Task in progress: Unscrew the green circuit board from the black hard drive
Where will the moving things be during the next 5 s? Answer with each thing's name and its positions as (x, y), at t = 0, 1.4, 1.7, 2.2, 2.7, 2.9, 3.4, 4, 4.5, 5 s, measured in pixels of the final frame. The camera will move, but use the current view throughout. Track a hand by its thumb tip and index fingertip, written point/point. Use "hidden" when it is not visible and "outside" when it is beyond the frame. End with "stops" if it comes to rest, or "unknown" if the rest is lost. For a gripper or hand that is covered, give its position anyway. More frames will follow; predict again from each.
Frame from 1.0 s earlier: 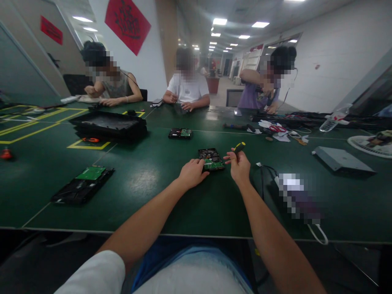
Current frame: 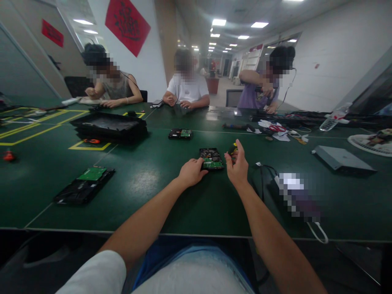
yellow and black screwdriver: (232, 149) (226, 146) (223, 144) (219, 141) (224, 144) stops
left hand: (207, 170)/(204, 163) (203, 170)/(201, 165) (202, 169)/(200, 164) (198, 168)/(196, 163) (198, 168)/(196, 163) (199, 168)/(197, 162) stops
right hand: (227, 154)/(237, 140) (224, 152)/(230, 138) (221, 151)/(225, 137) (216, 148)/(220, 134) (219, 150)/(229, 137) stops

